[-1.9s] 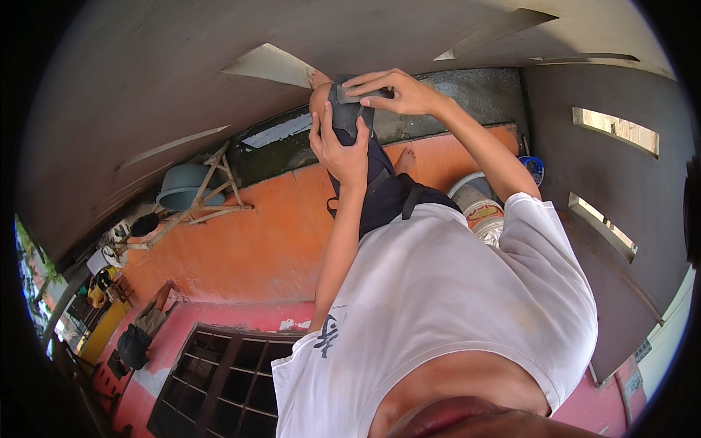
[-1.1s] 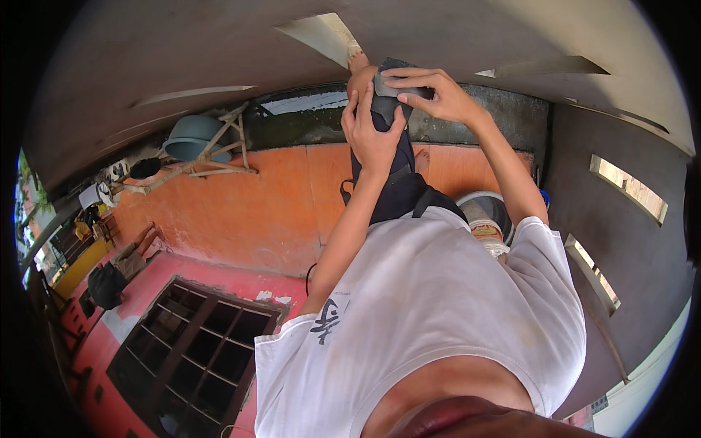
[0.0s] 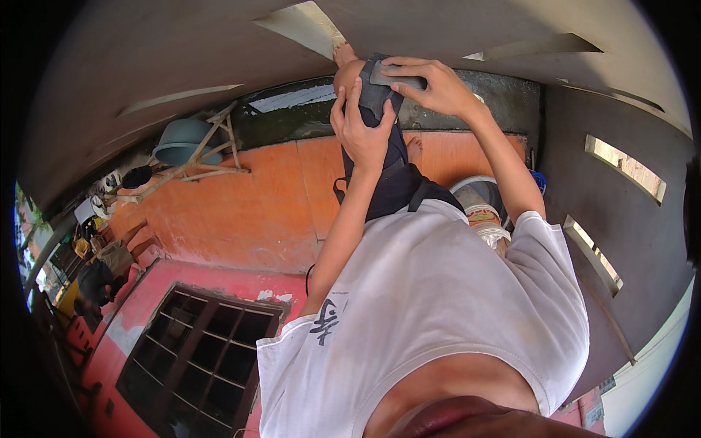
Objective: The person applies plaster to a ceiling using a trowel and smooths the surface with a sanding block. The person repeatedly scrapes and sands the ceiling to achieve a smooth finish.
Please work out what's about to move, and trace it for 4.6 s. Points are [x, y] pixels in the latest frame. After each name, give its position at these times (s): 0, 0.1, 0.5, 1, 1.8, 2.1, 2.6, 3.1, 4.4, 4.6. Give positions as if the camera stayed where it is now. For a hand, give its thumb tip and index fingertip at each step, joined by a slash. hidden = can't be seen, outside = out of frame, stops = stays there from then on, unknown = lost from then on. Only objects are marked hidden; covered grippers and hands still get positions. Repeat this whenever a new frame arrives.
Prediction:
metal scraper with pale handle: [399, 77] [403, 72] [404, 69] [398, 73] [399, 73] [394, 73] [388, 84] [390, 95] [414, 206] [408, 220]
dark gray sandpaper sheet: [378, 91] [380, 89] [378, 86] [376, 85] [375, 84] [373, 86] [374, 85] [376, 77] [367, 82] [367, 82]
left hand: [387, 103]/[360, 82] [388, 104]/[361, 81] [385, 103]/[358, 80] [387, 101]/[359, 78] [383, 102]/[356, 80] [382, 102]/[355, 80] [381, 101]/[352, 79] [381, 106]/[345, 81] [392, 191]/[398, 177] [380, 216]/[390, 198]
right hand: [398, 86]/[387, 72] [397, 83]/[389, 69] [401, 76]/[394, 62] [397, 77]/[389, 65] [397, 79]/[389, 67] [392, 81]/[383, 68] [394, 89]/[378, 76] [390, 106]/[374, 89] [405, 219]/[405, 184] [403, 231]/[388, 222]

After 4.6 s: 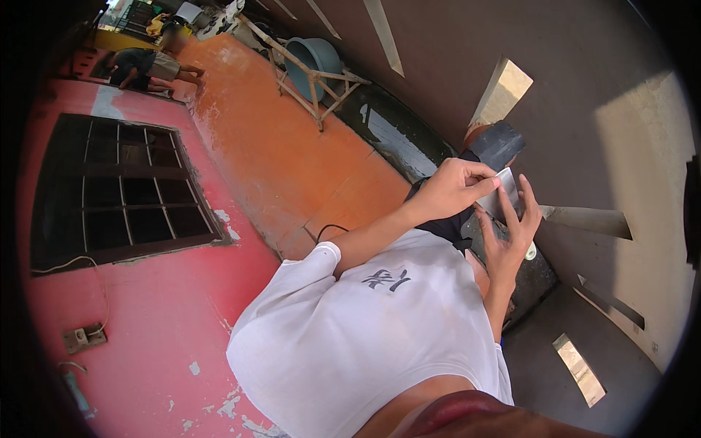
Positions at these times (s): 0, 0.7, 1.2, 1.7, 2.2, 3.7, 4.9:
metal scraper with pale handle: [501, 201] [511, 224] [518, 217] [517, 203] [506, 196] [512, 180] [504, 182]
dark gray sandpaper sheet: [496, 146] [496, 146] [496, 146] [496, 146] [496, 146] [503, 160] [491, 169]
left hand: [494, 182]/[498, 184] [497, 210]/[508, 193] [499, 215]/[512, 185] [502, 188]/[509, 167] [498, 184]/[502, 173] [491, 172]/[490, 166] [490, 160]/[479, 164]
right hand: [483, 213]/[499, 186] [512, 258]/[531, 233] [513, 256]/[535, 233] [511, 253]/[527, 227] [499, 231]/[508, 203] [504, 193]/[502, 163] [496, 193]/[504, 164]

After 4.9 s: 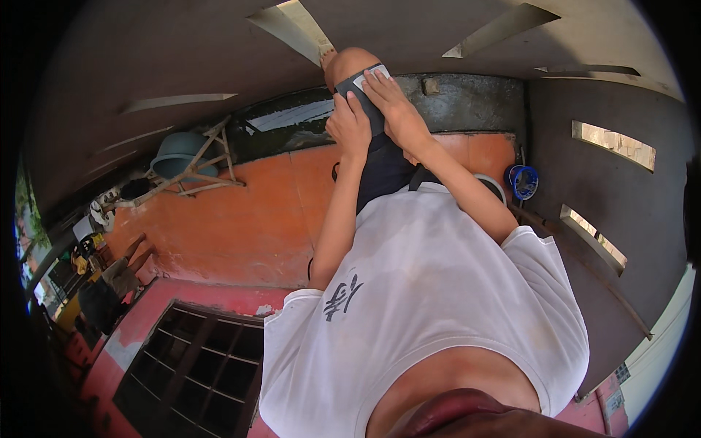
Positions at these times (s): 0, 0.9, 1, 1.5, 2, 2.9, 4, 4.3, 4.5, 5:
metal scraper with pale handle: [383, 94] [391, 123] [394, 121] [379, 122] [384, 91] [372, 89] [376, 96] [371, 101] [373, 98] [367, 101]
dark gray sandpaper sheet: [361, 96] [358, 82] [356, 86] [355, 86] [344, 67] [347, 65] [350, 70] [347, 73] [348, 73] [340, 81]
left hand: [351, 92]/[349, 103] [333, 84]/[340, 93] [328, 89]/[336, 94] [337, 102]/[327, 100] [323, 70]/[325, 70] [335, 79]/[325, 60] [332, 65]/[333, 53] [332, 70]/[331, 58] [334, 71]/[334, 60] [344, 59]/[349, 57]
right hand: [389, 109]/[365, 82] [402, 141]/[372, 115] [405, 142]/[377, 114] [387, 139]/[355, 119] [394, 112]/[362, 88] [382, 100]/[353, 80] [386, 106]/[359, 89] [381, 111]/[354, 94] [381, 110]/[356, 91] [375, 111]/[350, 92]

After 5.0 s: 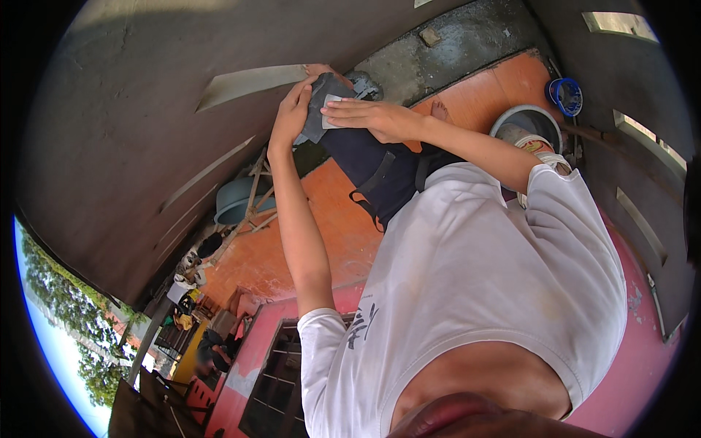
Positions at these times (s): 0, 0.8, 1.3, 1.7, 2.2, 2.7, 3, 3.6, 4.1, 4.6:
metal scraper with pale handle: [350, 115] [363, 114] [364, 114] [371, 114] [368, 113] [361, 123] [368, 107] [371, 111] [369, 110] [371, 101]
dark gray sandpaper sheet: [321, 104] [329, 106] [332, 106] [335, 105] [337, 105] [338, 100] [337, 99] [342, 95] stops
left hand: [309, 84]/[315, 76] [316, 86]/[329, 81] [318, 87]/[330, 85] [318, 86]/[330, 85] [322, 82]/[330, 81] [321, 78]/[323, 80] [322, 76]/[323, 75] [328, 72]/[328, 74] [329, 72]/[329, 78] [330, 71]/[332, 71]
right hand: [366, 118]/[328, 118] [379, 121]/[339, 103] [382, 125]/[340, 105] [385, 125]/[343, 102] [386, 119]/[341, 106] [381, 126]/[339, 126] [389, 123]/[346, 116] [390, 121]/[351, 116] [389, 119]/[350, 116] [398, 109]/[351, 102]

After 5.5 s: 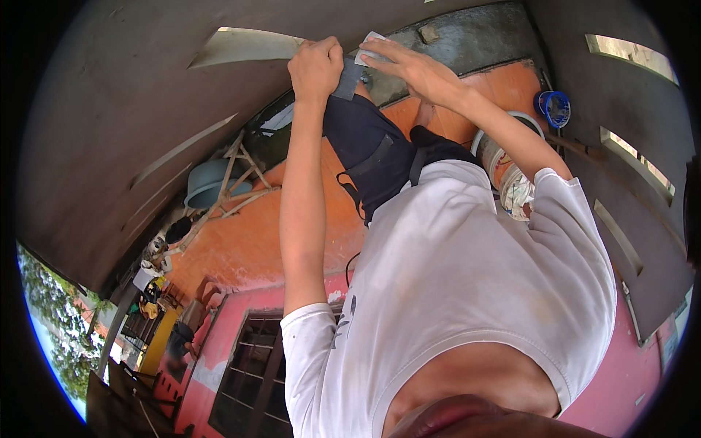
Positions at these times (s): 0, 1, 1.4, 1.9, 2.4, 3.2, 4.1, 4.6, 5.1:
metal scraper with pale handle: [383, 59] [395, 54] [385, 64] [380, 78] [379, 91] [383, 65] [460, 66] [479, 86] [482, 92]
left hand: [337, 44]/[339, 48] [340, 42]/[340, 46] [340, 41]/[340, 46] [340, 43]/[342, 47] [339, 41]/[340, 46] [340, 40]/[342, 44] [326, 52]/[334, 48] [327, 72]/[310, 51] [334, 80]/[308, 62]
right hand: [413, 71]/[361, 56] [418, 69]/[371, 52] [416, 76]/[362, 64] [415, 87]/[360, 81] [404, 99]/[358, 99] [408, 76]/[362, 70] [481, 108]/[436, 22] [511, 139]/[454, 39] [514, 146]/[458, 52]

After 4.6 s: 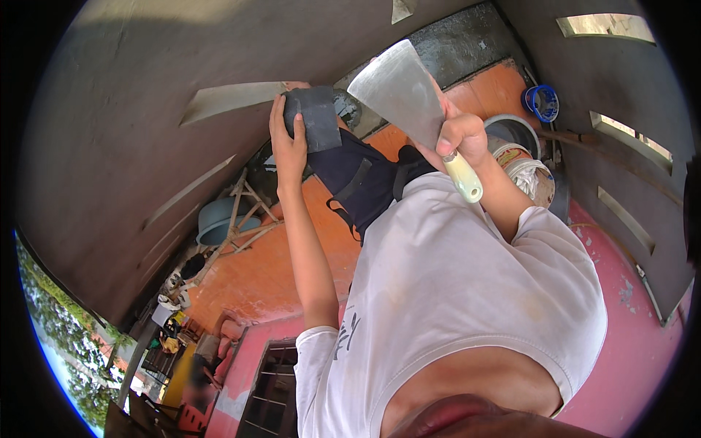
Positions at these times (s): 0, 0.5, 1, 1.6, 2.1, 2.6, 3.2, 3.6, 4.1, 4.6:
metal scraper with pale handle: [412, 107] [412, 114] [346, 113] [357, 111] [379, 129] [338, 118] [369, 145] [451, 133] [477, 157] [460, 165]
dark gray sandpaper sheet: [312, 117] [317, 119] [318, 119] [318, 116] [318, 115] [323, 125] [322, 120] [311, 121] [332, 143] [405, 124]
left hand: [298, 115]/[281, 96] [306, 120]/[282, 107] [308, 120]/[287, 106] [307, 116]/[288, 100] [304, 124]/[285, 117] [315, 126]/[291, 110] [314, 126]/[290, 120] [301, 135]/[294, 133] [334, 188]/[295, 135] [404, 178]/[394, 121]
right hand: [449, 151]/[386, 68] [451, 157]/[385, 81] [368, 118]/[324, 122] [378, 117]/[334, 122] [400, 134]/[357, 132] [361, 121]/[318, 123] [399, 156]/[344, 139] [462, 186]/[438, 64] [486, 187]/[460, 86] [451, 190]/[438, 154]

